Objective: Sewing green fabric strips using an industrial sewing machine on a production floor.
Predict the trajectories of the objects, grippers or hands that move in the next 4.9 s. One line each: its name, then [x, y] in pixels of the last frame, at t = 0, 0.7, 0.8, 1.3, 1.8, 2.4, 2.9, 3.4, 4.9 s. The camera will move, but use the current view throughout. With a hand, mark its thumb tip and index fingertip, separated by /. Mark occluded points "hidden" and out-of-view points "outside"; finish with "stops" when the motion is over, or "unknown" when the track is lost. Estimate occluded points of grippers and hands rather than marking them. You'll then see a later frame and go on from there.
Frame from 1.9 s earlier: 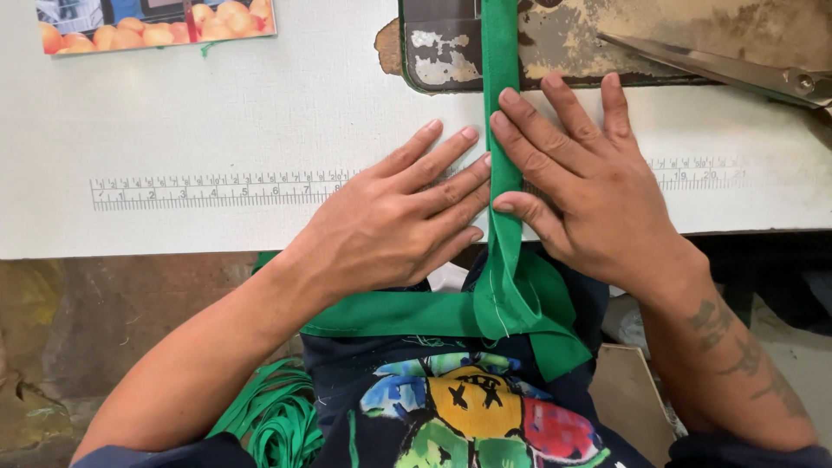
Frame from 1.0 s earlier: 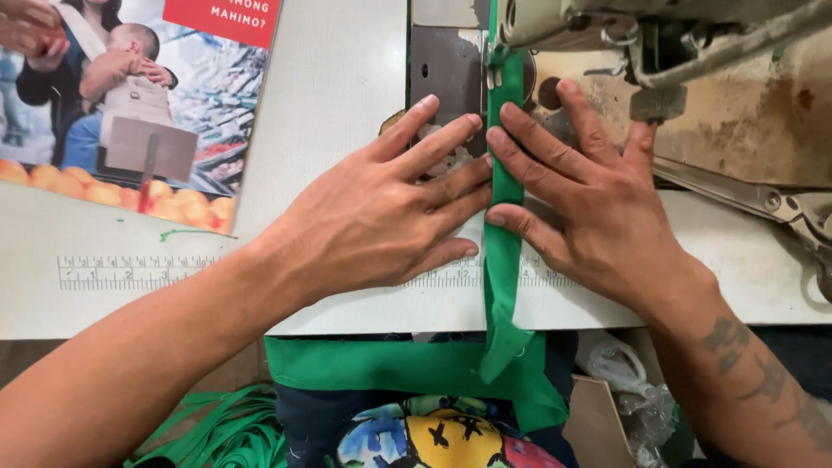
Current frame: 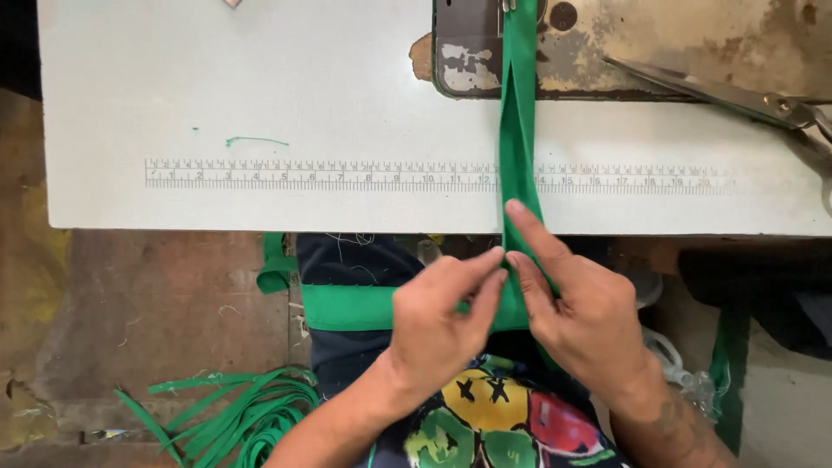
green fabric strip: [520, 221] [521, 201] [522, 199] [519, 199] [520, 207] [520, 179] [514, 163] [500, 217] [526, 213]
left hand: [500, 274]/[498, 250] [497, 246]/[490, 241] [502, 213]/[516, 165] [499, 229]/[518, 170] [497, 232]/[512, 166] [496, 201]/[510, 150] [495, 136]/[509, 84] [486, 286]/[445, 247] [499, 292]/[502, 270]
right hand: [517, 261]/[517, 211] [516, 283]/[507, 219] [513, 290]/[502, 231] [531, 170]/[533, 97] [507, 190]/[513, 112] [511, 180]/[507, 97] [513, 115]/[507, 39] unknown

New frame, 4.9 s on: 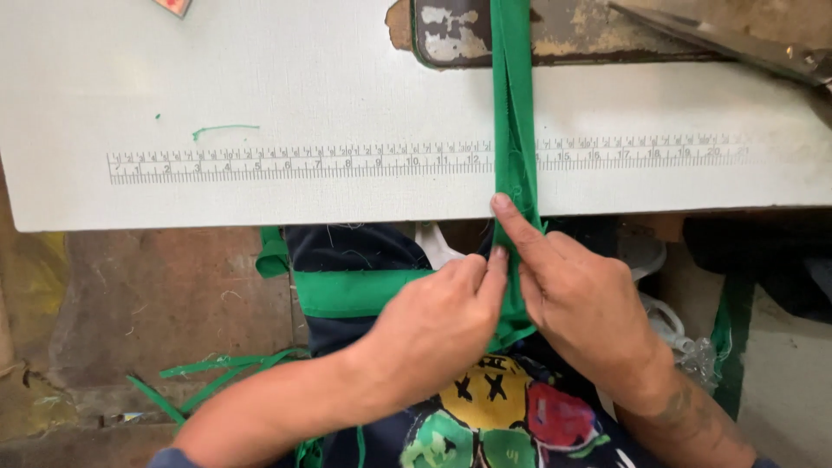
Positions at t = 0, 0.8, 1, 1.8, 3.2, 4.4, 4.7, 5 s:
green fabric strip: [517, 195] [514, 194] [510, 193] [501, 136] [520, 178] [518, 188] [518, 176] [517, 172]
left hand: [489, 281]/[493, 257] [496, 202]/[509, 125] [489, 211]/[507, 140] [480, 153]/[497, 88] [475, 226]/[453, 200] [490, 249]/[504, 205] [493, 266]/[505, 215] [494, 267]/[481, 237]
right hand: [525, 259]/[500, 201] [506, 163]/[509, 71] [496, 178]/[501, 80] [481, 128]/[488, 24] [546, 167]/[559, 152] [528, 204]/[550, 177] [519, 208]/[530, 197] [529, 237]/[536, 181]

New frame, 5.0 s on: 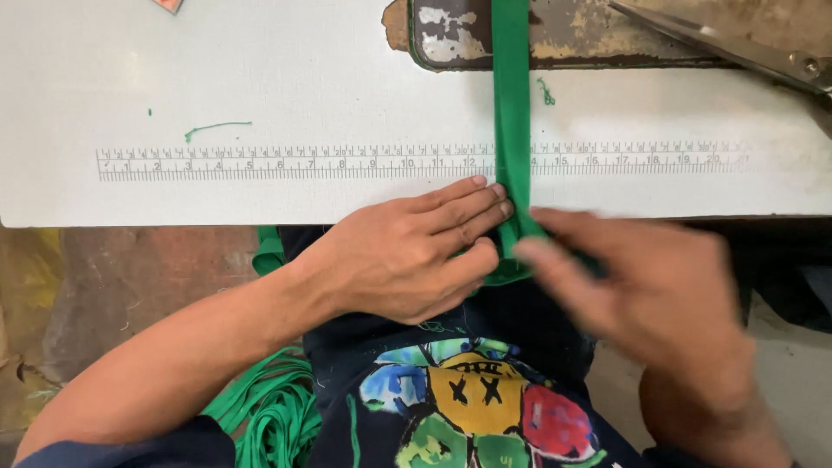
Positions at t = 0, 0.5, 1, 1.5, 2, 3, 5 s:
green fabric strip: [515, 182] [509, 169] [504, 149] [508, 96] [538, 155] [517, 173] [512, 142]
left hand: [489, 277]/[477, 247] [491, 284]/[469, 259] [481, 157]/[511, 102] [491, 81]/[500, 8] [473, 161]/[491, 116] [481, 177]/[496, 122] unknown
right hand: [525, 248]/[534, 191] [510, 176]/[490, 116] [504, 199]/[484, 145] [506, 121]/[487, 56] [516, 69]/[492, 21] [518, 125]/[515, 116] [474, 196]/[487, 74]

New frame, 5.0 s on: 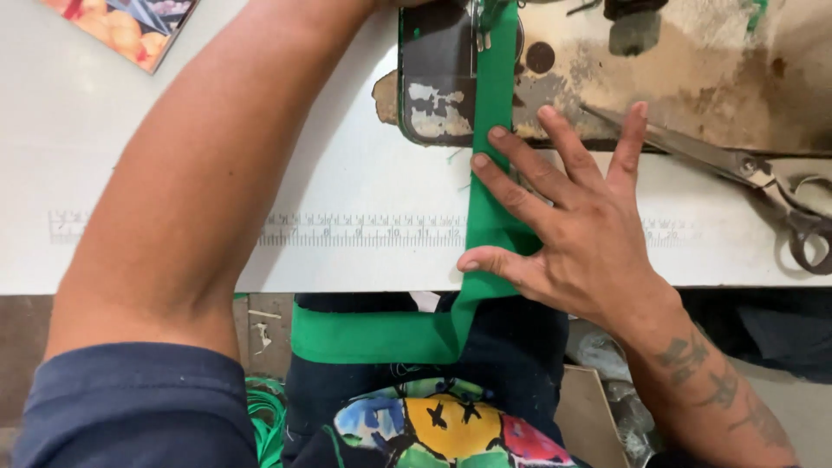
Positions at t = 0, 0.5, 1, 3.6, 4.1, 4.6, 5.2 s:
green fabric strip: [494, 221] [502, 208] [484, 218] hidden [473, 135] [446, 130] [431, 118]
large metal scissors: [747, 166] [747, 166] [747, 166] [747, 166] [747, 166] [636, 96] [594, 78]
colorful printed booklet: [123, 26] [123, 26] outside [720, 371] [714, 369] [699, 365] [699, 365]
right hand: [456, 268]/[472, 158] [468, 184]/[482, 77] [474, 177]/[491, 59] [742, 389]/[771, 398] [643, 163]/[722, 124] [606, 103]/[642, 112] [569, 87]/[609, 88]

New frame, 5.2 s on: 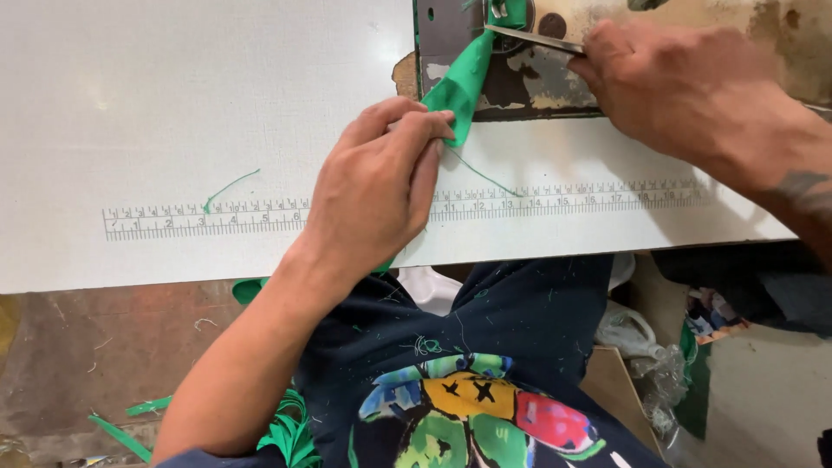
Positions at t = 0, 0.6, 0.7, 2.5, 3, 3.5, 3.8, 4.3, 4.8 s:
green fabric strip: [452, 104] [503, 227] [501, 270] [76, 166] [6, 199] [375, 353] [630, 228] [527, 183] [514, 166]
large metal scissors: [605, 55] [602, 56] [625, 91] hidden hidden [721, 51] [721, 51] hidden hidden
left hand: [435, 144]/[444, 135] [473, 243]/[473, 241] [468, 289]/[476, 288] unknown
right hand: [580, 65]/[620, 63] [574, 60]/[611, 50] [591, 95]/[630, 85] [206, 366]/[165, 249] [115, 389]/[176, 183] [687, 361]/[674, 294] [709, 294]/[758, 258] [521, 238]/[533, 218] [540, 214]/[555, 189]

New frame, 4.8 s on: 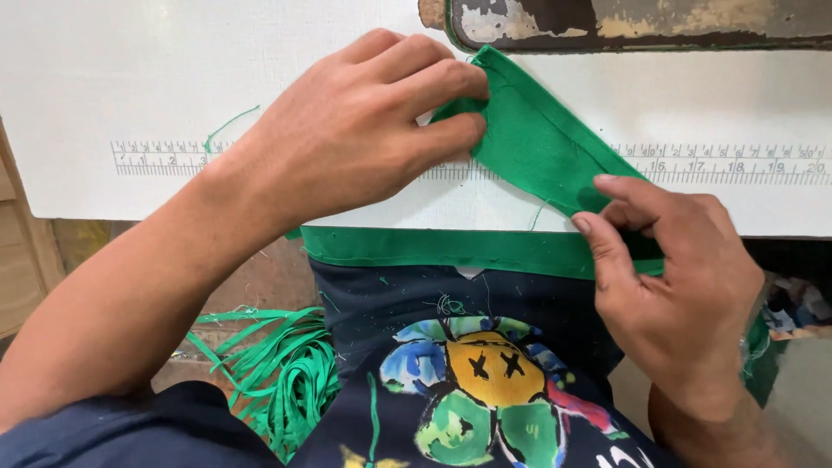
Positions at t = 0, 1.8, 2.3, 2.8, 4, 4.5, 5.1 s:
green fabric strip: [553, 149] [395, 185] [519, 170] [517, 210] [526, 179] [527, 170] [547, 124]
right hand: [582, 209]/[606, 181] [343, 96]/[369, 95] [533, 260]/[523, 243] [511, 312]/[522, 303] [512, 187]/[532, 102] [509, 174]/[531, 81] [549, 40]/outside

